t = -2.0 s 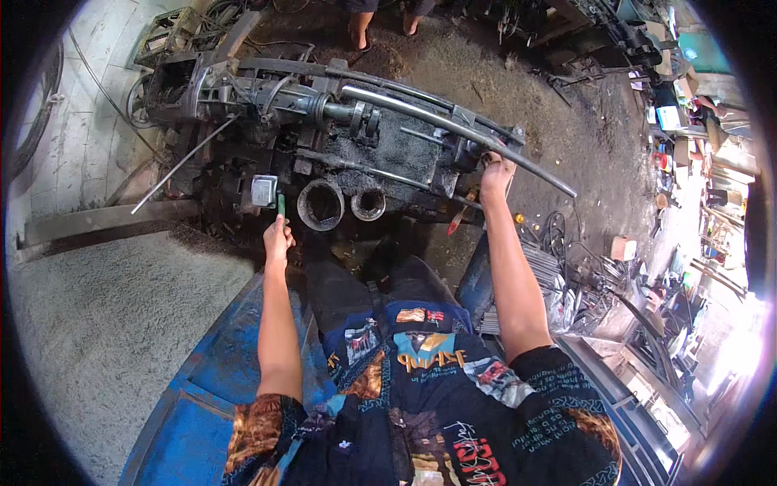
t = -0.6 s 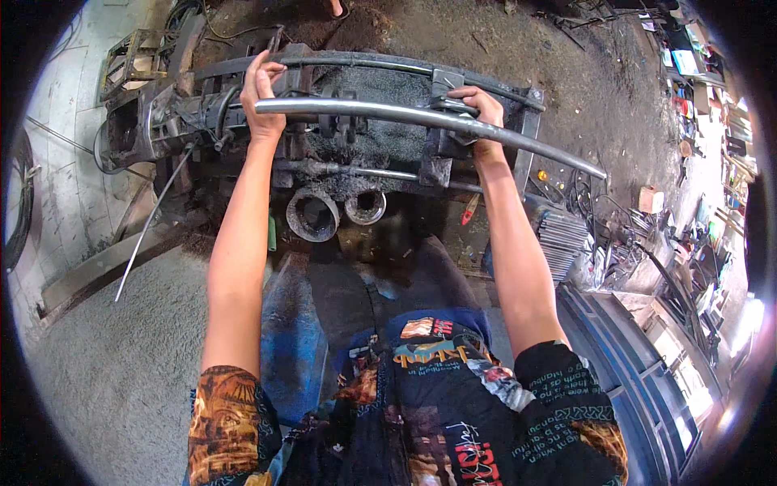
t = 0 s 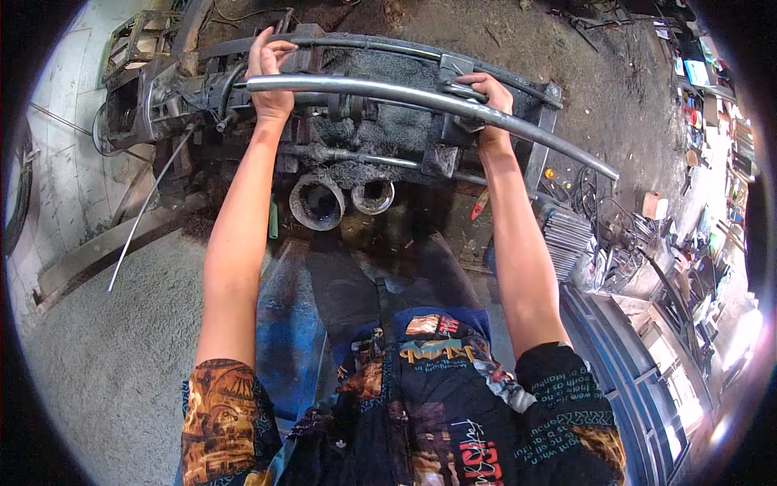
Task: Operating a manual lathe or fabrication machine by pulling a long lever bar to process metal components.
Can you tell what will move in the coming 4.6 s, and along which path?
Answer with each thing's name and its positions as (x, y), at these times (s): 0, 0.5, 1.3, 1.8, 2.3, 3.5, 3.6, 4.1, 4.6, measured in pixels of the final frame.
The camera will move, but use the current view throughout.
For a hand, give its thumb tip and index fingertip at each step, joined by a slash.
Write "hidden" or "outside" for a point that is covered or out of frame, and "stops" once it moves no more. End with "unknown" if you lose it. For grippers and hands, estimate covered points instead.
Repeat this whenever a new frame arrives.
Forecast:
red-handled brush: (481, 204) (481, 204) (481, 204) (481, 204) (481, 204) (481, 204) (481, 204) (488, 189) (487, 182)
long shiny steel pipe: (447, 103) (441, 103) (431, 102) (437, 102) (453, 94) (457, 95) (462, 96) (449, 92) (449, 92)
left hand: (261, 47)/(272, 27) (265, 49)/(270, 27) (266, 44)/(268, 26) (270, 44)/(270, 27) (272, 45)/(269, 32) (285, 208)/(277, 195) (288, 208)/(280, 194) (282, 215)/(272, 198) (282, 222)/(274, 205)
right hand: (474, 85)/(466, 89) (483, 88)/(468, 86) (486, 90)/(467, 88) (481, 87)/(463, 84) (486, 76)/(467, 77) (432, 102)/(463, 80) (436, 103)/(467, 81) (463, 200)/(472, 196) (476, 192)/(489, 192)

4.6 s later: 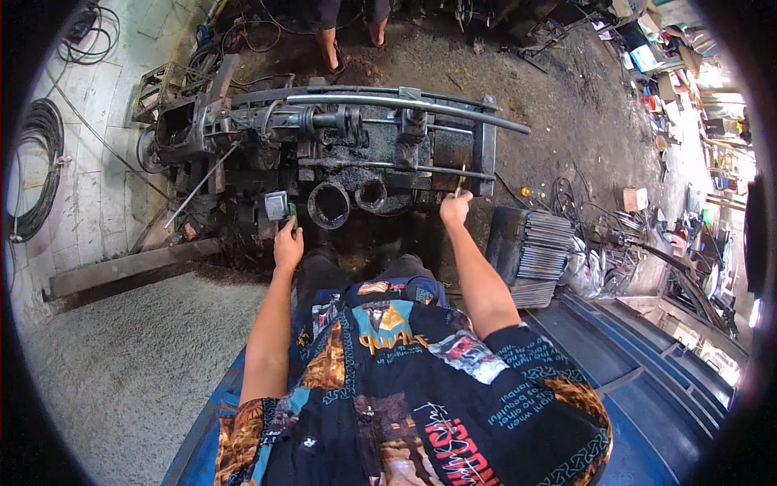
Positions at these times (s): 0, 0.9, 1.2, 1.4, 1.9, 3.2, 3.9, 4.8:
red-handled brush: (460, 186) (368, 128) (368, 159) (368, 128) (368, 148) (366, 136) (433, 201) (442, 190)
right hand: (452, 195)/(463, 194) (372, 149)/(380, 130) (372, 177)/(378, 157) (371, 155)/(381, 132) (371, 170)/(379, 149) (372, 164)/(381, 138) (440, 210)/(441, 210) (462, 195)/(460, 192)

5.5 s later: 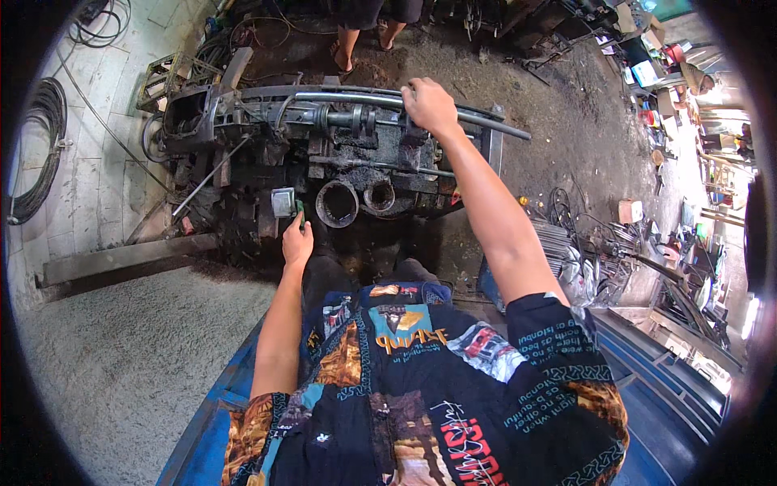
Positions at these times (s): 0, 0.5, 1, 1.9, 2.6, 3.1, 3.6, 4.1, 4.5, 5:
long shiny steel pipe: (416, 103) (414, 103) (414, 106) (410, 103) (409, 103) (408, 104) (407, 102) (402, 101) (406, 99) (397, 100)
left hand: (308, 222)/(301, 211) (307, 220)/(299, 210) (305, 218)/(297, 212) (305, 219)/(300, 219) (305, 220)/(302, 219) (306, 222)/(301, 220) (310, 228)/(305, 227) (318, 228)/(313, 228) (307, 240)/(299, 237) (218, 210)/(212, 204)
right hand: (405, 89)/(414, 86) (400, 87)/(412, 89) (399, 90)/(411, 91) (402, 89)/(415, 90) (399, 89)/(413, 91) (401, 89)/(413, 91) (402, 89)/(413, 91) (406, 87)/(415, 89) (401, 86)/(410, 84) (296, 153)/(296, 156)

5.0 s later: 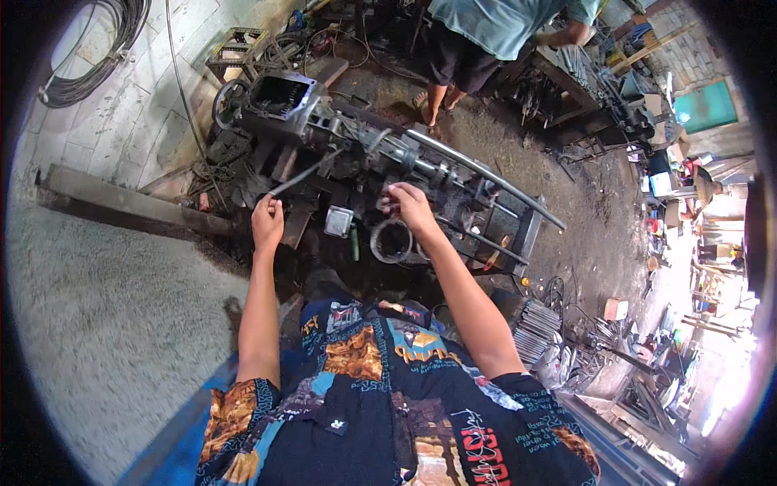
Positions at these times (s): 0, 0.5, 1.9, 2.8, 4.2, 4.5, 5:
thin metal lever rod: (303, 175) (334, 173) (259, 118) (252, 117) (278, 133) (261, 128) (243, 109)
metal handwheel: (231, 104) (231, 104) (238, 90) stops
left hand: (278, 202)/(272, 194) (241, 183)/(240, 179) (243, 67)/(238, 64) (248, 67)/(241, 63) (248, 64)/(243, 63) (232, 68)/(236, 70) (230, 67)/(229, 68)
right hand: (393, 185)/(387, 186) (353, 161)/(342, 168) (283, 129)/(280, 128) (278, 126)/(275, 123) (299, 142)/(293, 157) (286, 133)/(281, 141) (271, 121)/(268, 119)

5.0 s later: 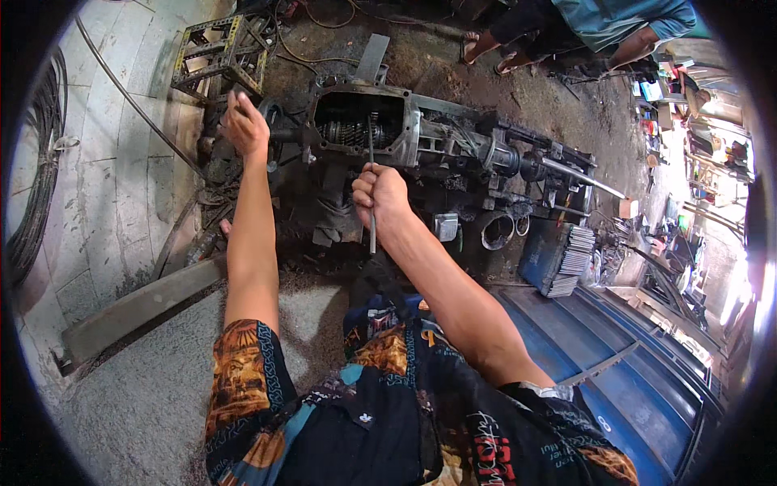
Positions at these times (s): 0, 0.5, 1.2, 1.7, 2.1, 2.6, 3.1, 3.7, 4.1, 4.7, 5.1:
thin metal lever rod: (371, 185) (381, 183) (433, 166) (448, 121) (459, 156) (430, 161) (497, 212) (490, 209) (487, 198) (475, 195) (469, 197)
left hand: (242, 94)/(233, 92) (252, 96)/(240, 98) (250, 99)/(238, 94) (257, 93)/(245, 94) (253, 100)/(242, 96) (259, 101)/(241, 92) (348, 135)/(333, 109) (409, 167)/(402, 139) (411, 170)/(405, 144) (423, 183)/(418, 155) (427, 186)/(423, 158)
right hand: (370, 166)/(369, 166) (376, 155)/(374, 156) (441, 168)/(446, 177) (450, 121)/(455, 123) (445, 153)/(453, 156) (430, 162)/(439, 171) (505, 231)/(502, 235) (493, 216)/(494, 225) (484, 204)/(481, 205) (467, 204)/(465, 201) (463, 208)/(462, 211)

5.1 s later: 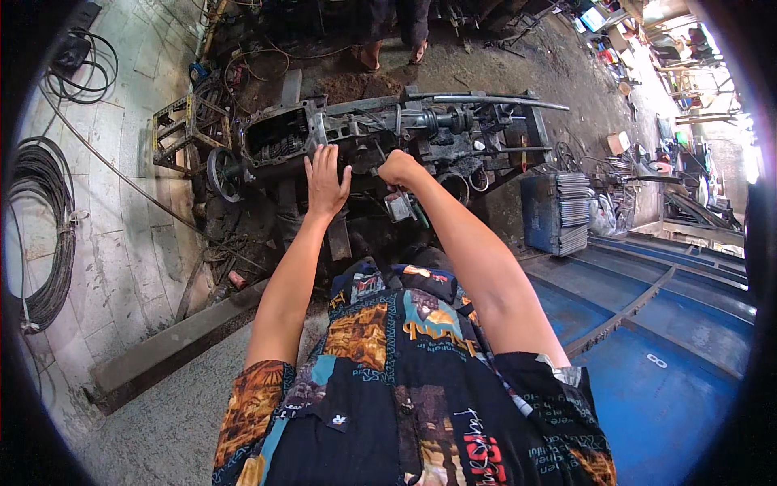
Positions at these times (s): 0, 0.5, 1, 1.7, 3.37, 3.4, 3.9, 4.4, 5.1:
thin metal lever rod: (381, 160) (399, 178) stops
left hand: (347, 167)/(334, 146) (369, 134)/(361, 108) (416, 107)/(393, 83) (404, 230)/(397, 231) (413, 209)/(402, 210) stops
right hand: (387, 174)/(390, 179) (414, 135)/(419, 113) (497, 104)/(498, 88) (491, 102)/(492, 99) (494, 94)/(494, 96) (494, 94)/(494, 97) (495, 94)/(496, 98) (496, 95)/(496, 97) (498, 96)/(502, 99)

